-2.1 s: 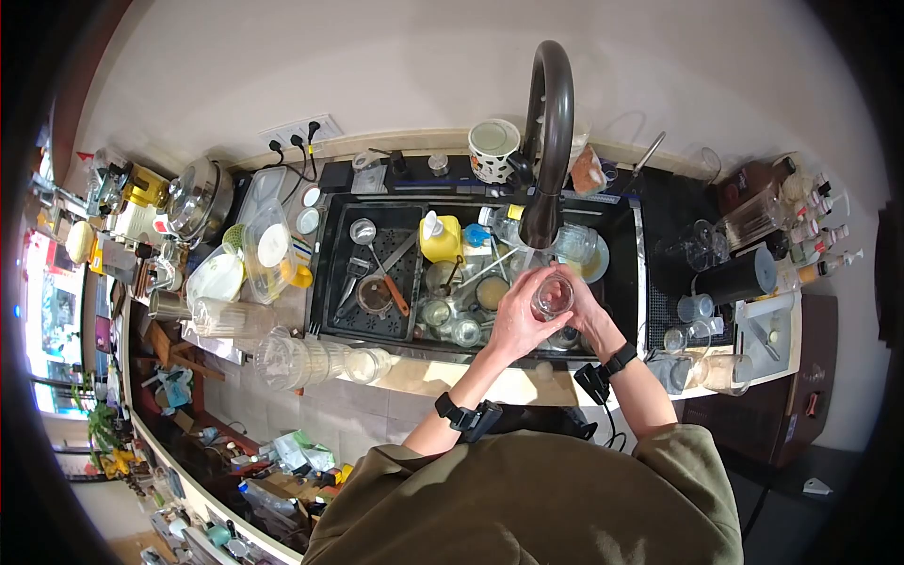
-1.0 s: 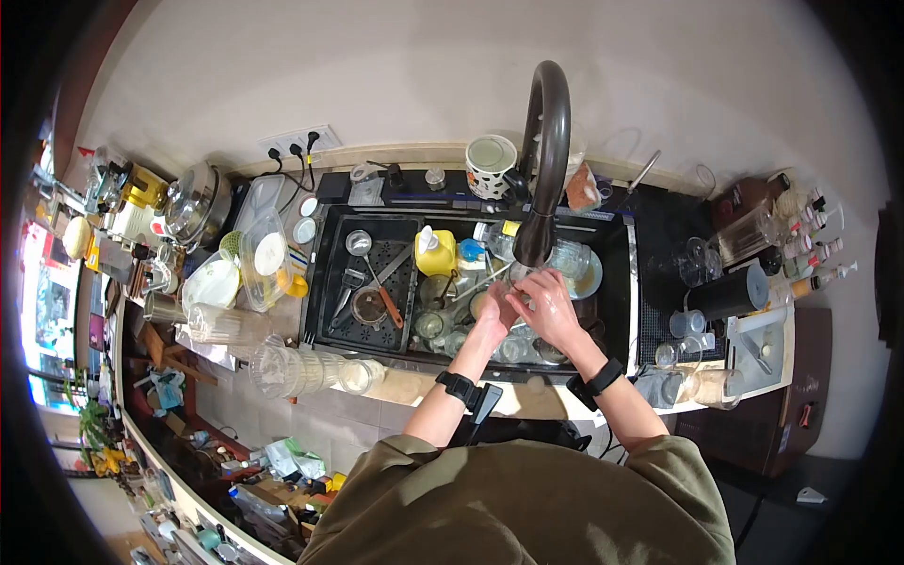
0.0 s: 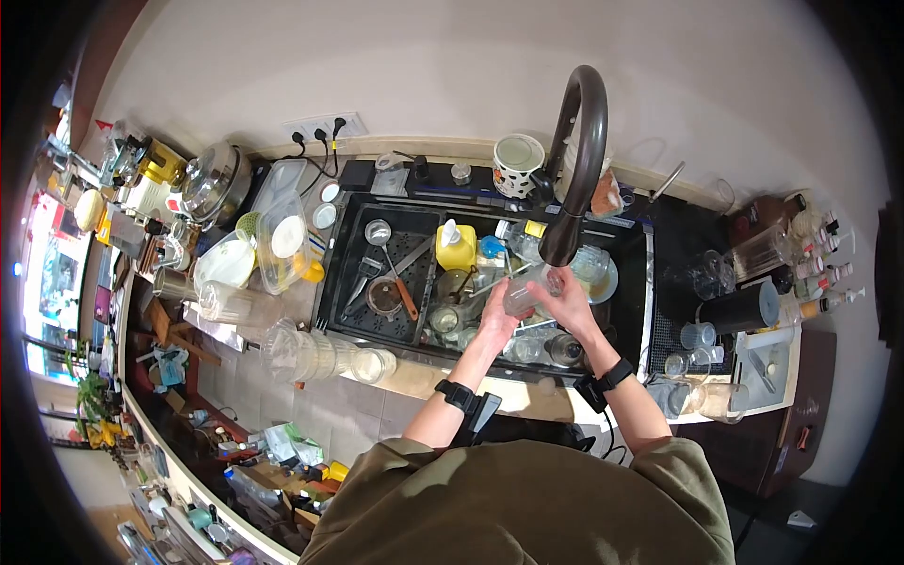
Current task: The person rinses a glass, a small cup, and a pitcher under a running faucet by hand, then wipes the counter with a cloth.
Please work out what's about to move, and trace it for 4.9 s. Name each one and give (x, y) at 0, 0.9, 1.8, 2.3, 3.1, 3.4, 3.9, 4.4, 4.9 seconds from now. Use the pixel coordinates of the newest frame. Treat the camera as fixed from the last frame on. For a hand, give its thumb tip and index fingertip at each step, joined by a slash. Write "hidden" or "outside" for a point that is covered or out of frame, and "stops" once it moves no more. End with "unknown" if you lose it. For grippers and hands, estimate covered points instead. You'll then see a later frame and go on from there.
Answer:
small clear drinking glass: (525, 294) (528, 301) (542, 294) (535, 277) (544, 283) (535, 294) (547, 310) (541, 308) (456, 311)
left hand: (503, 279)/(517, 279) (551, 314)/(513, 272) (549, 315)/(539, 298) (545, 273)/(536, 264) (555, 286)/(545, 271) (553, 271)/(545, 276) (552, 271)/(555, 276) (537, 285)/(535, 289) (461, 282)/(458, 289)
right hand: (530, 287)/(546, 270) (543, 275)/(516, 286) (550, 282)/(547, 273) (530, 274)/(538, 274) (544, 277)/(549, 276) (545, 291)/(546, 286) (549, 302)/(548, 303) (530, 324)/(543, 289) (574, 343)/(579, 326)

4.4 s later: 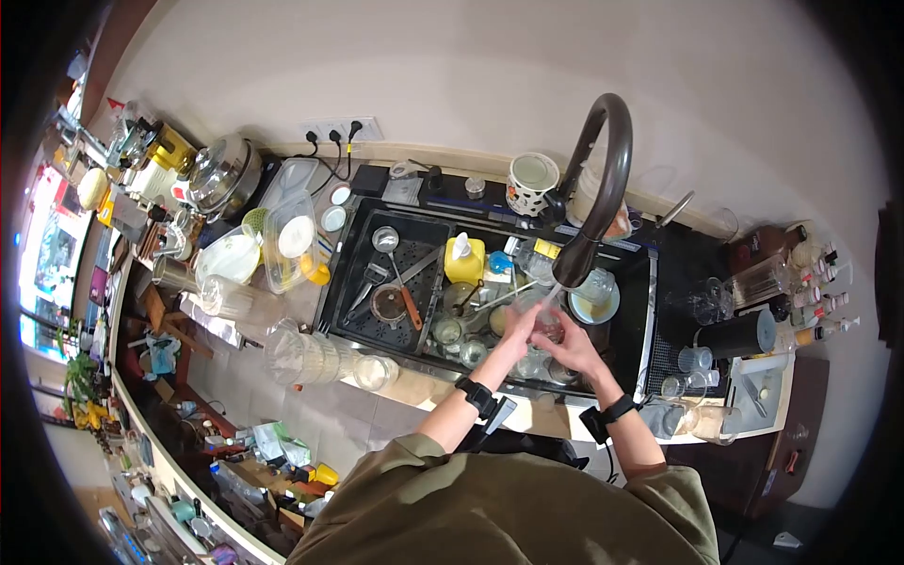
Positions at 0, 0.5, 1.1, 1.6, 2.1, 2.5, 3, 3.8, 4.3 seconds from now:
small clear drinking glass: (547, 326) (464, 324) (415, 284) (406, 282) (413, 281) (418, 281) (422, 285) (414, 277) (414, 277)
left hand: (543, 303)/(540, 307) (470, 296)/(466, 302) (400, 273)/(416, 270) (395, 280)/(419, 276) (401, 278)/(416, 281) (402, 275)/(419, 277) (404, 275)/(424, 284) (443, 326)/(431, 324) (396, 371)/(357, 358)
right hand: (536, 341)/(550, 307) (577, 361)/(581, 345) (586, 377)/(589, 362) (577, 376)/(581, 364) (596, 385)/(601, 372) (592, 382)/(595, 370) (585, 378)/(588, 366) (546, 312)/(543, 312) (533, 299)/(528, 311)

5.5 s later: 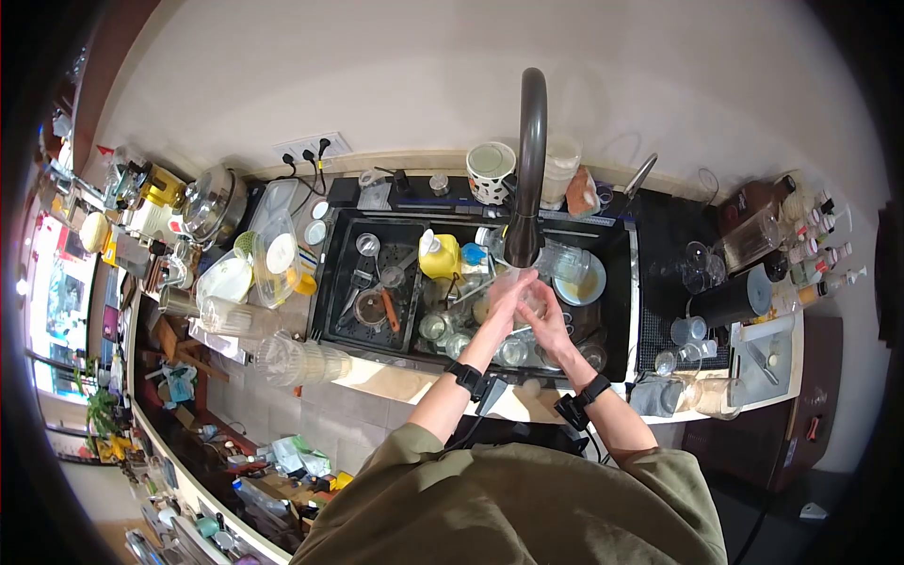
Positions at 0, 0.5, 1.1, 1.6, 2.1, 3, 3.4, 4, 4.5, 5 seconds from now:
clear glass tumbler: (525, 301) (515, 292) (507, 303) (517, 297) (525, 294) (515, 287) (518, 304) (522, 296) (514, 293) (508, 291)
left hand: (535, 277)/(525, 275) (528, 291)/(514, 284) (497, 283)/(514, 286) (502, 284)/(519, 292) (531, 299)/(521, 280) (526, 298)/(516, 274) (518, 282)/(523, 282) (531, 281)/(514, 265) (501, 273)/(508, 275) (493, 275)/(514, 278)
right hand: (518, 307)/(531, 283) (507, 286)/(522, 300) (507, 278)/(510, 292) (530, 278)/(537, 275) (538, 285)/(522, 292) (514, 290)/(521, 272) (516, 307)/(516, 299) (508, 316)/(528, 284) (505, 311)/(527, 280) (493, 301)/(509, 270)

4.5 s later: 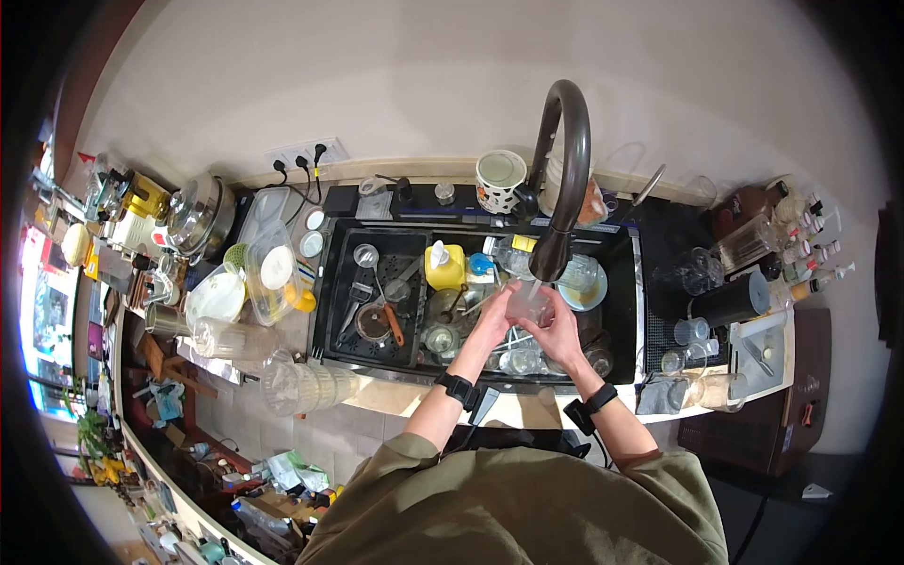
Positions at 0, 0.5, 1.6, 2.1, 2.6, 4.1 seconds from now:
left hand: (514, 284)/(520, 285) (504, 286)/(524, 288) (503, 294)/(531, 305) (505, 290)/(522, 296) (500, 290)/(517, 293) (516, 296)/(514, 297)
right hand: (522, 323)/(542, 290) (512, 314)/(527, 281) (547, 308)/(543, 311) (537, 326)/(538, 309) (535, 330)/(534, 319) (552, 299)/(539, 304)

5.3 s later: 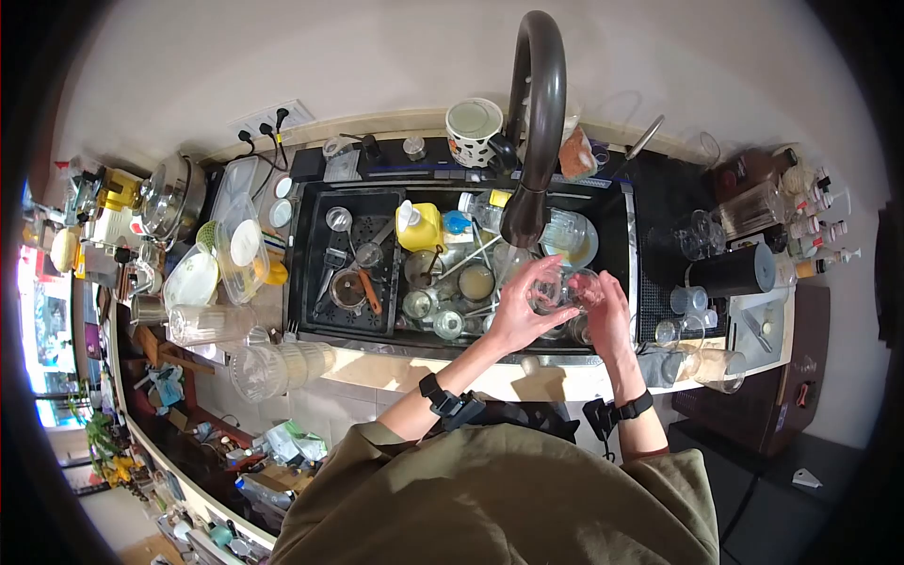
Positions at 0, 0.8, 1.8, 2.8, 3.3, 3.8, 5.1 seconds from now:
clear glass tumbler: (576, 290) (597, 321) (606, 322) (528, 287) (514, 268) (499, 271) (494, 266)
small clear glass cup: (548, 292) (547, 294) (568, 313) (508, 292) (496, 289) (486, 287) (347, 301)
left hand: (573, 314)/(561, 256) (566, 336)/(584, 264) (580, 350)/(596, 277) (526, 308)/(517, 276) (518, 272)/(504, 249) (479, 259)/(492, 271) (362, 313)/(344, 297)
right hand: (604, 274)/(593, 273) (620, 372)/(563, 285) (638, 376)/(581, 304) (525, 286)/(529, 287) (502, 234)/(506, 254) (501, 268)/(499, 278) (489, 274)/(500, 249)

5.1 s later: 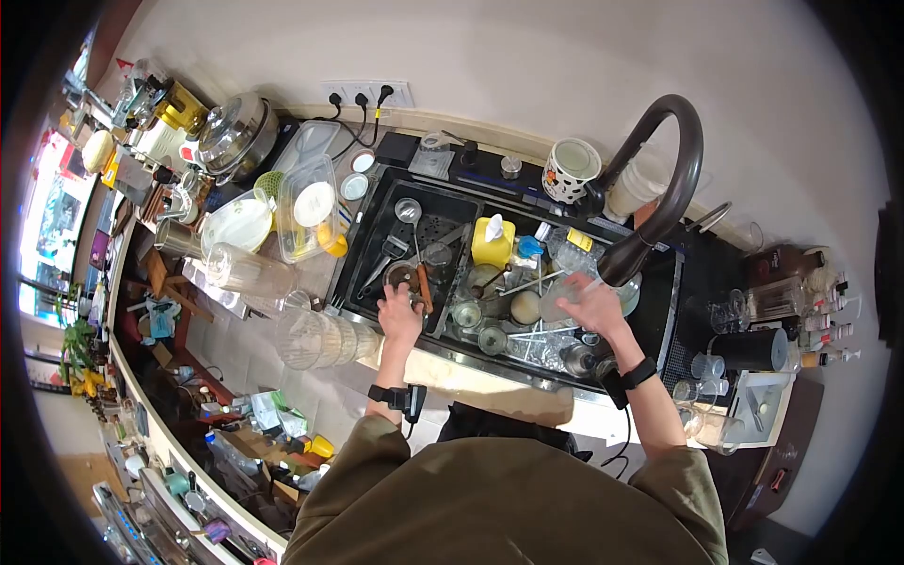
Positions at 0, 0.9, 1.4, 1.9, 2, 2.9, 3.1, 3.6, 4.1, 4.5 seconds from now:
clear glass tumbler: (564, 297) (567, 301) (578, 297) (568, 299) (570, 299) (574, 296) (570, 305) (571, 313) (581, 303) (579, 302)
left hand: (418, 308)/(405, 287) (446, 300)/(421, 277) (589, 320)/(576, 286) (582, 313)/(573, 292) (582, 316)/(573, 292) (582, 301)/(583, 286) (579, 287)/(585, 287) (565, 273)/(574, 286) (590, 288)/(579, 277) (586, 292)/(583, 269)
right hand: (559, 303)/(571, 283) (580, 294)/(590, 287) (586, 285)/(584, 289) (563, 283)/(563, 288) (575, 276)/(569, 295) (578, 276)/(580, 283) (594, 275)/(588, 271) (589, 296)/(556, 311) (565, 314)/(577, 289) (571, 328)/(567, 302)

